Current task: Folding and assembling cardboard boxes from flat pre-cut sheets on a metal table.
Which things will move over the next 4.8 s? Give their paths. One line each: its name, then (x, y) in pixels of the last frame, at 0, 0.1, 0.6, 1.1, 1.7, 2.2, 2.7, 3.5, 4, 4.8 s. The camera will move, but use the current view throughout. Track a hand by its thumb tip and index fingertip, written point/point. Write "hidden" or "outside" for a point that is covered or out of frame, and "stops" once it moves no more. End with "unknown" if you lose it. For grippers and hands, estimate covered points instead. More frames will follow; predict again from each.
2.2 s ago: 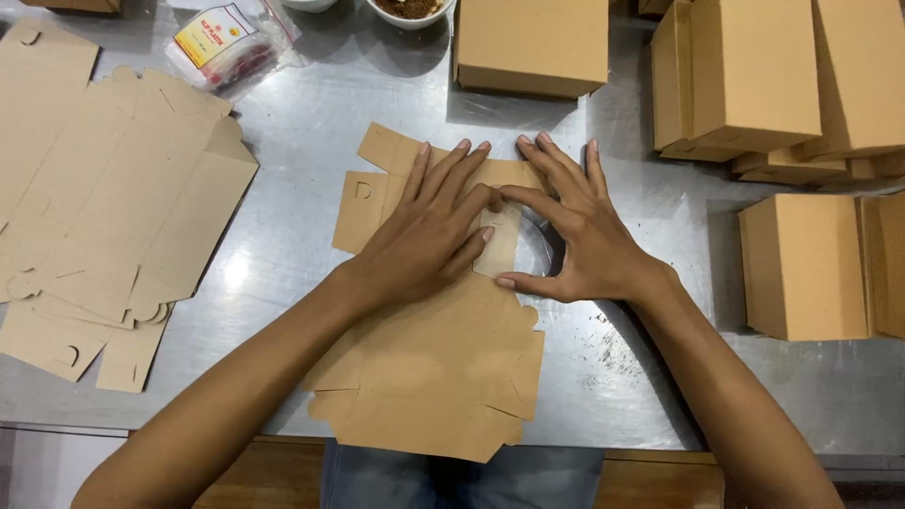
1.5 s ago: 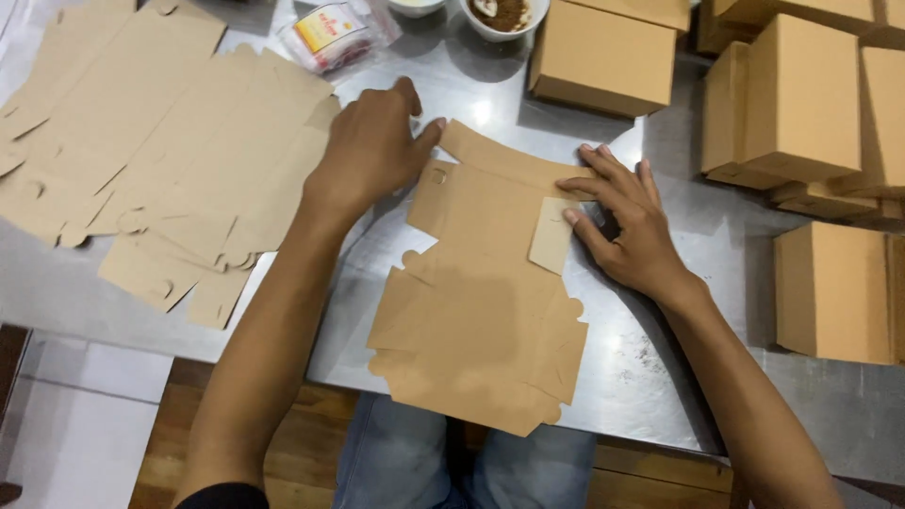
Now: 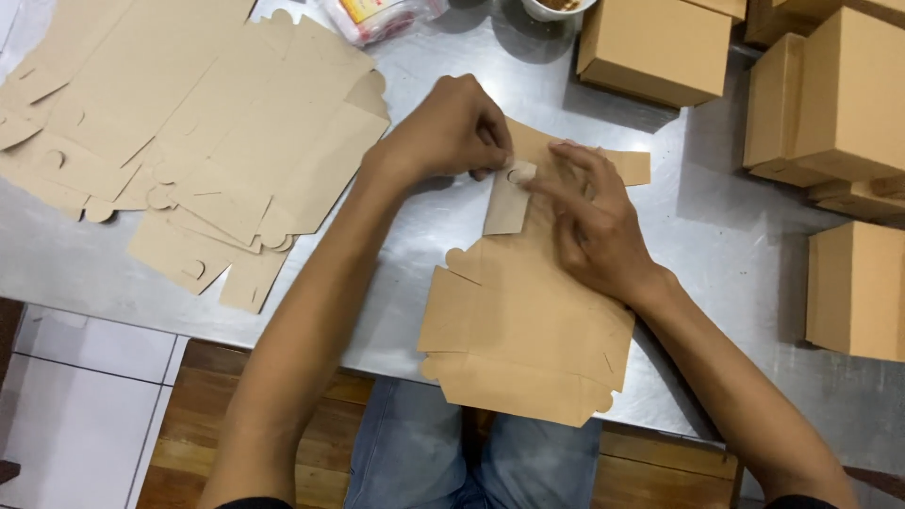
left hand: (501, 160)/(503, 166) (487, 151)/(504, 165) (500, 187)/(488, 144) (489, 207)/(486, 144) (486, 238)/(492, 142) (488, 215)/(493, 138) (484, 183)/(489, 139) (501, 155)/(489, 144) (483, 186)/(490, 151) (500, 232)/(502, 145)
right hand: (579, 205)/(526, 182) (567, 211)/(524, 199) (563, 210)/(529, 202) (566, 211)/(529, 202) (566, 209)/(529, 201) (566, 210)/(530, 201) (563, 210)/(529, 202) (566, 213)/(530, 201) (562, 212)/(528, 204) (626, 218)/(644, 155)

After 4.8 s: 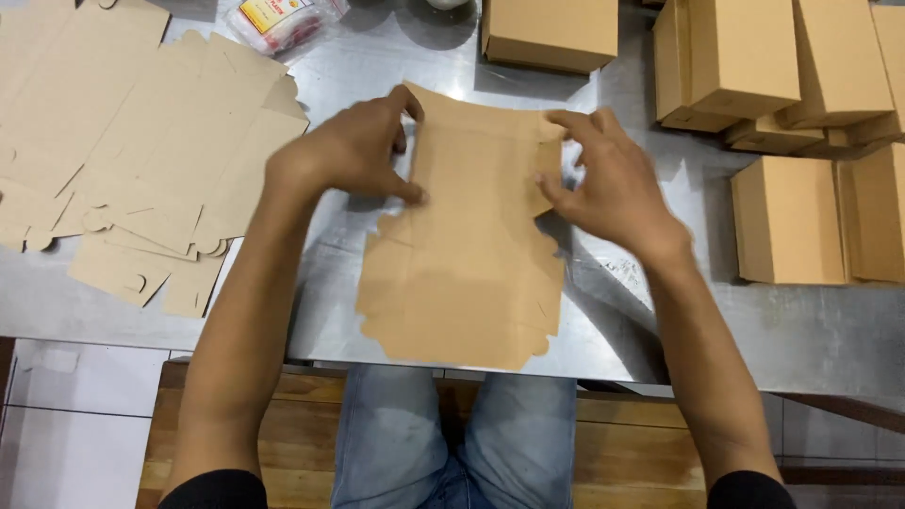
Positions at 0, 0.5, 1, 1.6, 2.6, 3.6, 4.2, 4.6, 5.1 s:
flat brown die-cut cardboard box blank: (471, 233) (467, 163) (500, 137) (529, 226) (501, 234) (483, 232) stops
left hand: (420, 207)/(414, 126) (400, 120)/(394, 56) (386, 82)/(365, 103) (409, 226)/(432, 268) (518, 271)/(522, 145) (523, 209)/(493, 114) (521, 209)/(496, 117) (515, 214)/(495, 118) (515, 214)/(495, 119)
right hand: (540, 179)/(547, 118) (553, 181)/(556, 160) (613, 143)/(617, 110) (644, 136)/(653, 165) (566, 148)/(618, 199) (534, 215)/(566, 231) (522, 210)/(560, 214) (515, 193)/(552, 205) (536, 223)/(571, 222)

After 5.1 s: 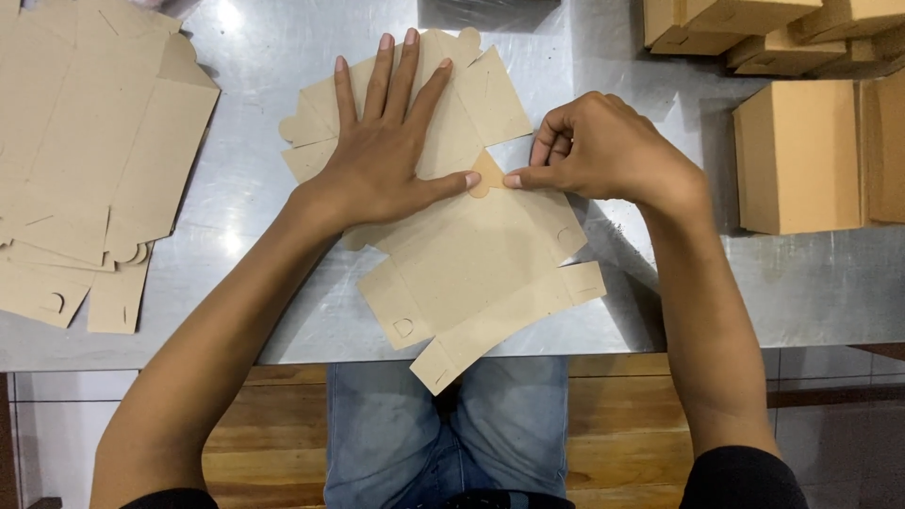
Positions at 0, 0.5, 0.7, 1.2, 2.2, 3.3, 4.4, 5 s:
flat brown die-cut cardboard box blank: (443, 202) (440, 202) (440, 201) (436, 201) stops
left hand: (480, 178)/(448, 60) (481, 178)/(446, 59) (479, 179)/(445, 60) (347, 251)/(389, 80) (327, 234)/(379, 93) (370, 233)/(380, 85) (379, 231)/(381, 60) (383, 248)/(394, 67)
right hand: (505, 186)/(545, 182) (503, 185)/(548, 185) (494, 180)/(539, 183) (478, 145)/(518, 170) (500, 169)/(492, 142) (423, 172)/(413, 177) (399, 199)/(415, 175) (387, 211)/(414, 175)

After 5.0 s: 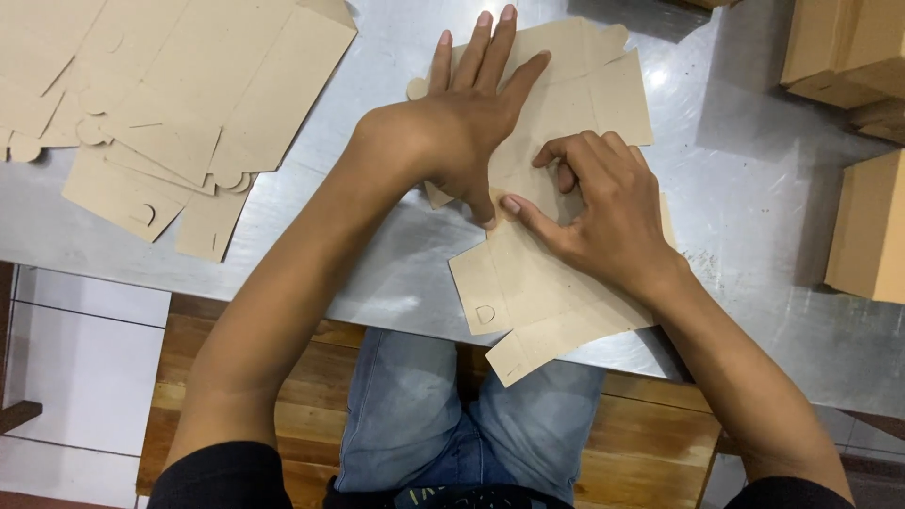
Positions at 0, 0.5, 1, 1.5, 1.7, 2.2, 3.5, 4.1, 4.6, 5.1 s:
flat brown die-cut cardboard box blank: (547, 195) (549, 196) (547, 195) (548, 195) (547, 196) (547, 198) (570, 201) (640, 117) (549, 175) (541, 192)
left hand: (481, 234)/(541, 52) (481, 231)/(544, 51) (475, 200)/(519, 18) (475, 213)/(529, 33) (482, 223)/(532, 42) (482, 238)/(545, 60) (490, 211)/(500, 196) (553, 103)/(572, 39) outside (562, 156)/(574, 142)
right hand: (504, 198)/(542, 168) (505, 198)/(542, 169) (507, 197)/(543, 168) (507, 196)/(545, 169) (507, 196)/(545, 168) (547, 187)/(555, 167) (668, 176)/(635, 166) (759, 135)/(806, 150) (633, 170)/(638, 180) (620, 176)/(629, 163)

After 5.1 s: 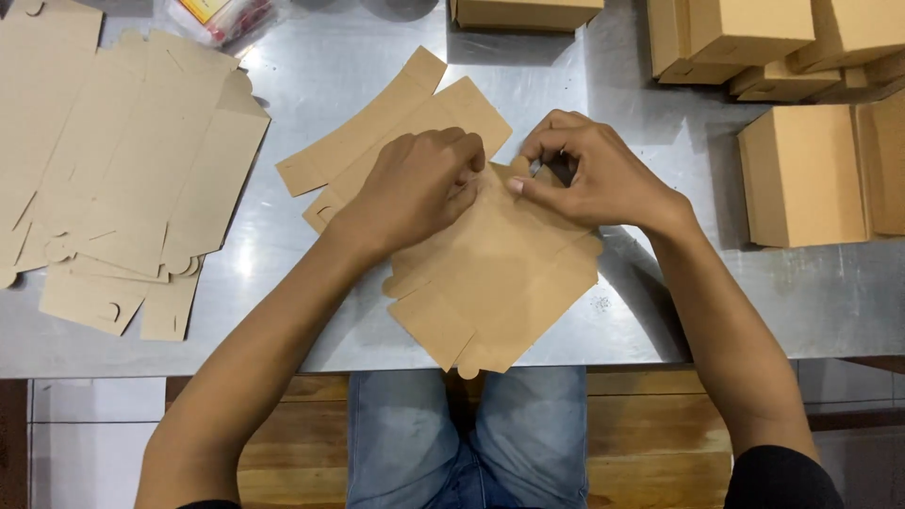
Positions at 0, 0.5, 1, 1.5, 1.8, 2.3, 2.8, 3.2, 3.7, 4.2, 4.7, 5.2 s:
flat brown die-cut cardboard box blank: (452, 219) (451, 221) (449, 221) (450, 219) (451, 219) (450, 217) (451, 217) (449, 218) (446, 219) (446, 219) (437, 220) (433, 225)
left hand: (463, 184)/(472, 170) (480, 195)/(475, 171) (482, 194)/(475, 175) (484, 195)/(482, 175) (479, 203)/(483, 178) (481, 207)/(486, 184) (474, 208)/(484, 183) (459, 217)/(482, 181) (369, 283)/(428, 116) (377, 273)/(430, 118) (402, 264)/(414, 166) (376, 302)/(371, 282)
right hand: (512, 190)/(520, 178) (511, 197)/(505, 187) (516, 198)/(512, 170) (514, 186)/(511, 169) (500, 173)/(512, 168) (501, 167)/(514, 166) (510, 185)/(512, 165) (512, 199)/(507, 165) (479, 174)/(502, 169) (469, 129)/(497, 149) (458, 143)/(486, 160) (456, 141)/(482, 158)

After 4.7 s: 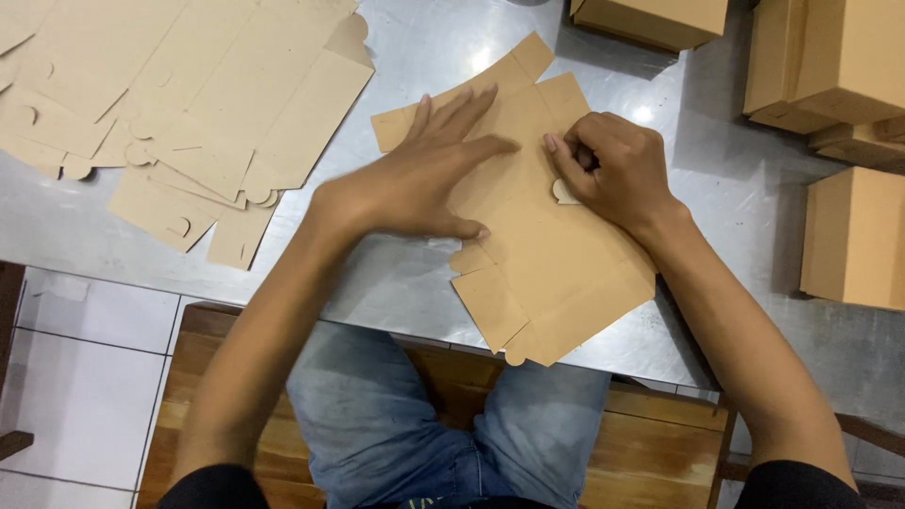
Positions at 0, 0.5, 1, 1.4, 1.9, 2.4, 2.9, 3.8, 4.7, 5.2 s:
left hand: (481, 241)/(515, 148) (449, 272)/(448, 252) (451, 277)/(453, 255) (447, 288)/(453, 259) (487, 239)/(491, 206) (480, 234)/(540, 106) (461, 238)/(553, 115) (488, 264)/(561, 115) (452, 234)/(550, 121) (478, 255)/(563, 116)
right hand: (554, 134)/(578, 157) (552, 132)/(571, 155) (543, 152)/(563, 170) (539, 151)/(561, 171) (522, 166)/(558, 172) (499, 233)/(550, 179) (494, 232)/(550, 176) (508, 235)/(552, 177) (509, 234)/(554, 181) (560, 177)/(565, 181)

